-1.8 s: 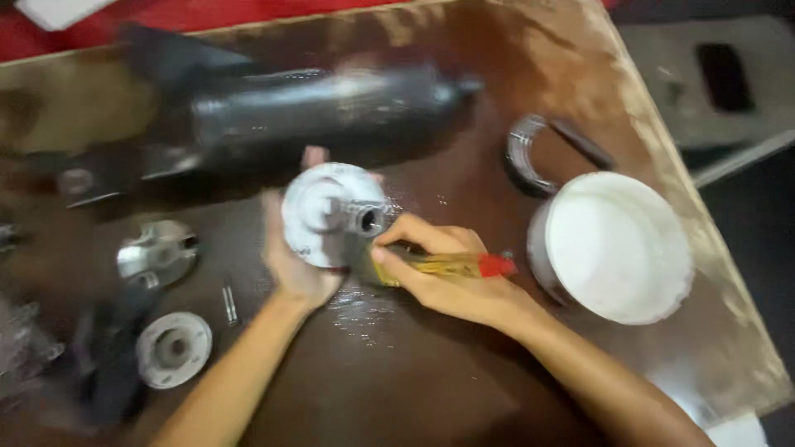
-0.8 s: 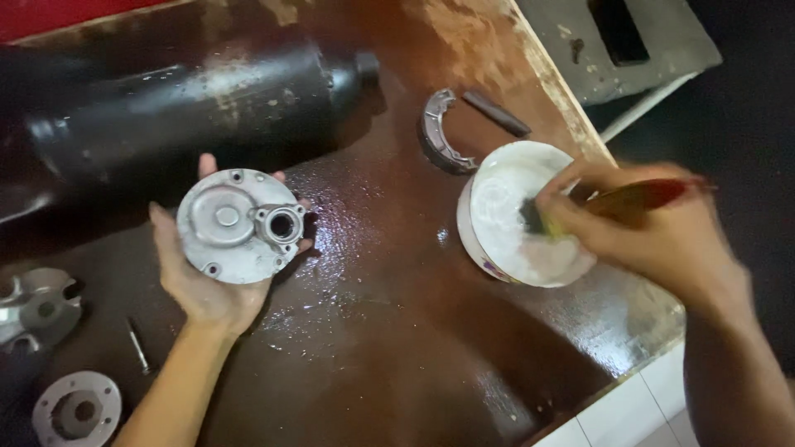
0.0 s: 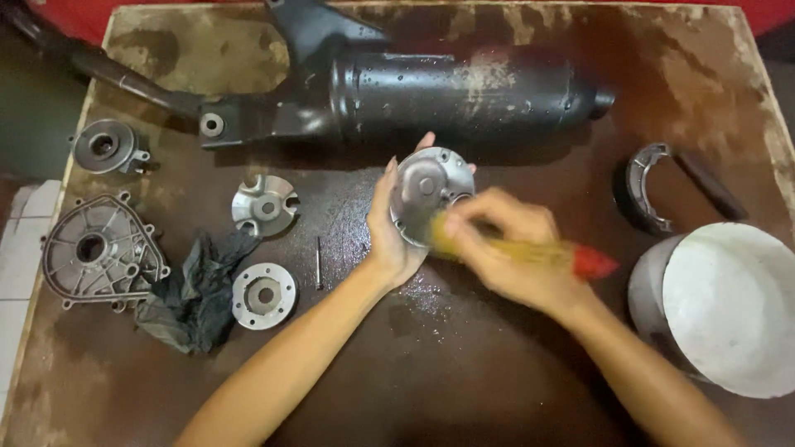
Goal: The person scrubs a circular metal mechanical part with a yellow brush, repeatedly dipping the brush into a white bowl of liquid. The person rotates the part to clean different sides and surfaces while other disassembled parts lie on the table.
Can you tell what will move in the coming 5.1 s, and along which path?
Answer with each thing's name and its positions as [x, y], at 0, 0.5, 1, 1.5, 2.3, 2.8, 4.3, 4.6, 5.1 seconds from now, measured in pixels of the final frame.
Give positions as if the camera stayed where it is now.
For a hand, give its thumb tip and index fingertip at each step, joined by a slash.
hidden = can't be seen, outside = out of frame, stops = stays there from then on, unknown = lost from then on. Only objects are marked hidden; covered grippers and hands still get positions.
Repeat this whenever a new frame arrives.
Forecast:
round silver metal gear cover: [432, 195] [437, 204] [433, 202] [432, 204] [442, 211] [440, 211] [439, 216] stops
yellow paintbrush with red tip: [515, 250] [495, 247] [509, 250] [507, 252] [518, 250] [516, 250] [565, 217] [552, 235] [576, 223]
left hand: [388, 162]/[435, 135] [389, 168]/[444, 145] [385, 163]/[439, 139] [388, 166]/[436, 139] [400, 173]/[449, 147] [394, 170]/[447, 146] [396, 179]/[456, 155] [385, 180]/[441, 147] [388, 178]/[444, 152]
right hand: [440, 243]/[440, 228] [439, 231]/[438, 217] [456, 216]/[460, 205] [458, 213]/[461, 201] [465, 208]/[467, 190] [466, 211]/[471, 193] [498, 180]/[503, 168] [494, 186]/[499, 172] [502, 200]/[511, 180]

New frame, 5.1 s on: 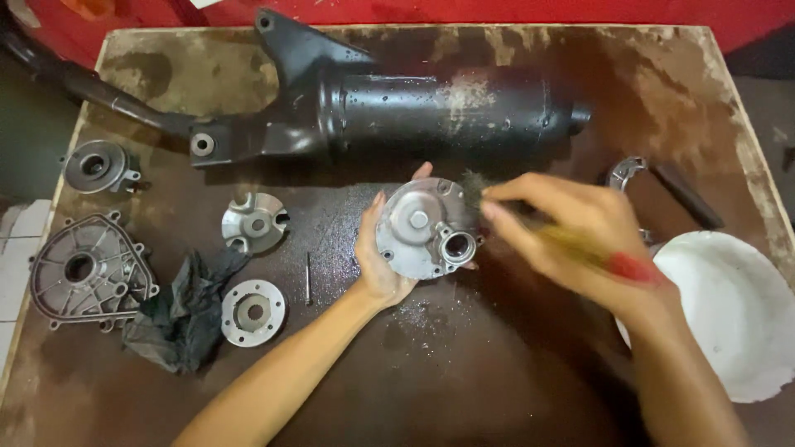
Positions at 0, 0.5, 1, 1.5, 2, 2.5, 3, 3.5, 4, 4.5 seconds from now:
yellow paintbrush with red tip: [555, 233] [516, 268] [501, 278] [504, 274] [504, 279] [505, 271] [504, 281] [509, 278] [498, 285] [503, 278]
right hand: [485, 212]/[493, 193] [446, 266]/[445, 244] [437, 256]/[436, 236] [442, 253]/[443, 234] [445, 252]/[445, 230] [454, 236]/[451, 218] [442, 244]/[447, 230] [444, 243]/[446, 224] [448, 250]/[448, 234] [446, 258]/[443, 236]

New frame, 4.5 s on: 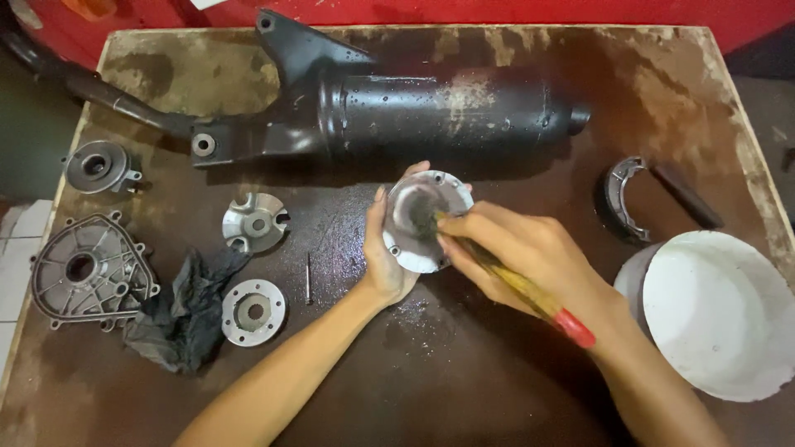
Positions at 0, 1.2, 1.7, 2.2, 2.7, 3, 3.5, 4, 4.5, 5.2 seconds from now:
yellow paintbrush with red tip: [502, 274] [525, 266] [520, 261] [527, 241] [526, 244] [524, 243] [515, 248] [510, 262] [511, 253] [492, 278]
left hand: [376, 189]/[432, 166] [376, 192]/[426, 162] [365, 192]/[424, 162] [384, 192]/[436, 173] [389, 198]/[445, 171] [402, 200]/[440, 161] [393, 196]/[434, 158] [393, 194]/[442, 166] [390, 192]/[448, 166] [383, 205]/[447, 167]
right hand: [445, 255]/[443, 233] [451, 270]/[449, 251] [444, 263]/[437, 245] [452, 238]/[450, 218] [449, 237]/[446, 222] [457, 217]/[457, 195] [444, 233]/[440, 219] [431, 254]/[427, 240] [432, 255]/[431, 236] [433, 247]/[437, 220]

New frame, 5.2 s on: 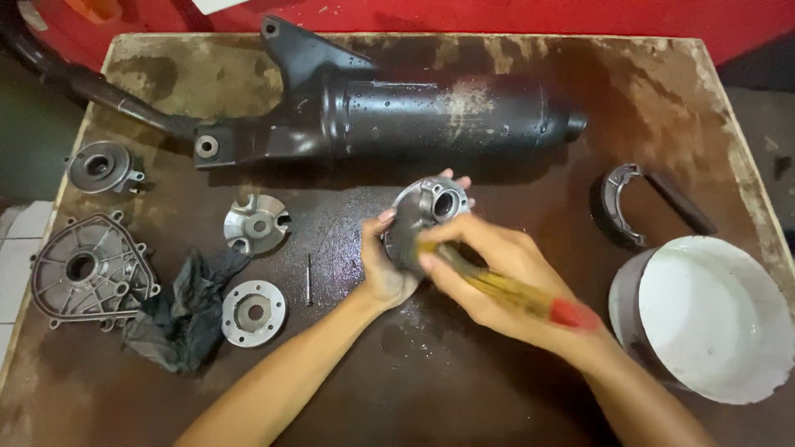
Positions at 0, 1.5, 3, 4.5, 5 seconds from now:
yellow paintbrush with red tip: [492, 281] [503, 263] [493, 289] [528, 288] [766, 279]
left hand: [385, 208]/[448, 172] [398, 198]/[446, 166] [393, 195]/[455, 172] [380, 190]/[433, 156] [405, 181]/[449, 161]
right hand: [434, 250]/[438, 223] [447, 239]/[449, 213] [429, 286]/[422, 257] [477, 280]/[475, 253] [707, 271]/[705, 270]

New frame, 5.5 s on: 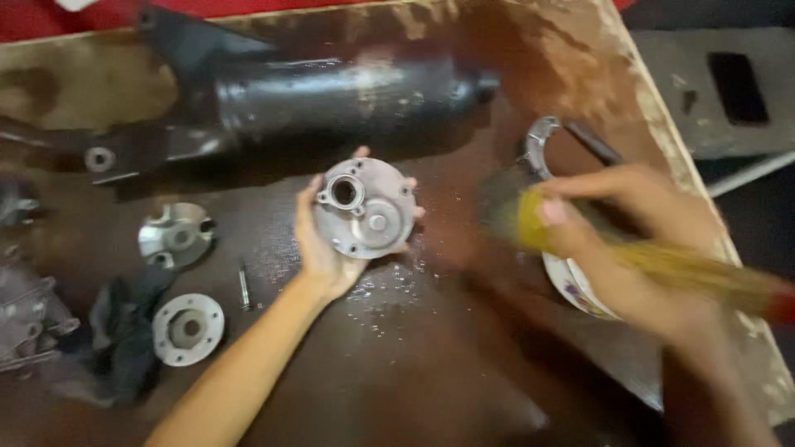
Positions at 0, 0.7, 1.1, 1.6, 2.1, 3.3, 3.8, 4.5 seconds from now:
yellow paintbrush with red tip: [646, 257] [447, 230] [455, 223] [460, 223] [466, 222] [471, 215] [454, 229] [448, 255]
left hand: [314, 172]/[371, 146] [311, 186]/[369, 157] [311, 189]/[376, 159] [308, 189]/[370, 158] [295, 184]/[356, 152] [314, 193]/[374, 152] [310, 183]/[361, 149] [336, 195]/[388, 161]
right hand: [545, 214]/[555, 190] [387, 216]/[388, 207] [393, 196]/[394, 182] [397, 203]/[398, 190] [401, 208]/[400, 197] [399, 204]/[399, 185] [388, 227]/[385, 216] [382, 216]/[389, 201]

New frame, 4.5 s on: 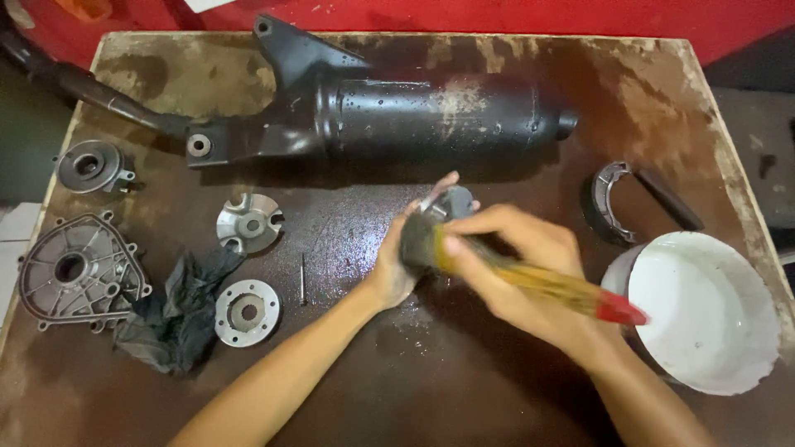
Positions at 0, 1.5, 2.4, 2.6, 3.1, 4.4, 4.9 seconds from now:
yellow paintbrush with red tip: [522, 274] [526, 257] [527, 258] [531, 258] [536, 256] [531, 273] [748, 282]
left hand: [404, 203]/[454, 176] [400, 197]/[444, 176] [392, 195]/[445, 170] [394, 193]/[442, 169] [406, 204]/[446, 180] [398, 198]/[444, 172] [395, 188]/[428, 158]
right hand: [459, 229]/[468, 215] [459, 234]/[464, 221] [459, 236]/[463, 224] [458, 237]/[458, 223] [462, 230]/[463, 217] [474, 229]/[477, 217] [695, 273]/[687, 271]

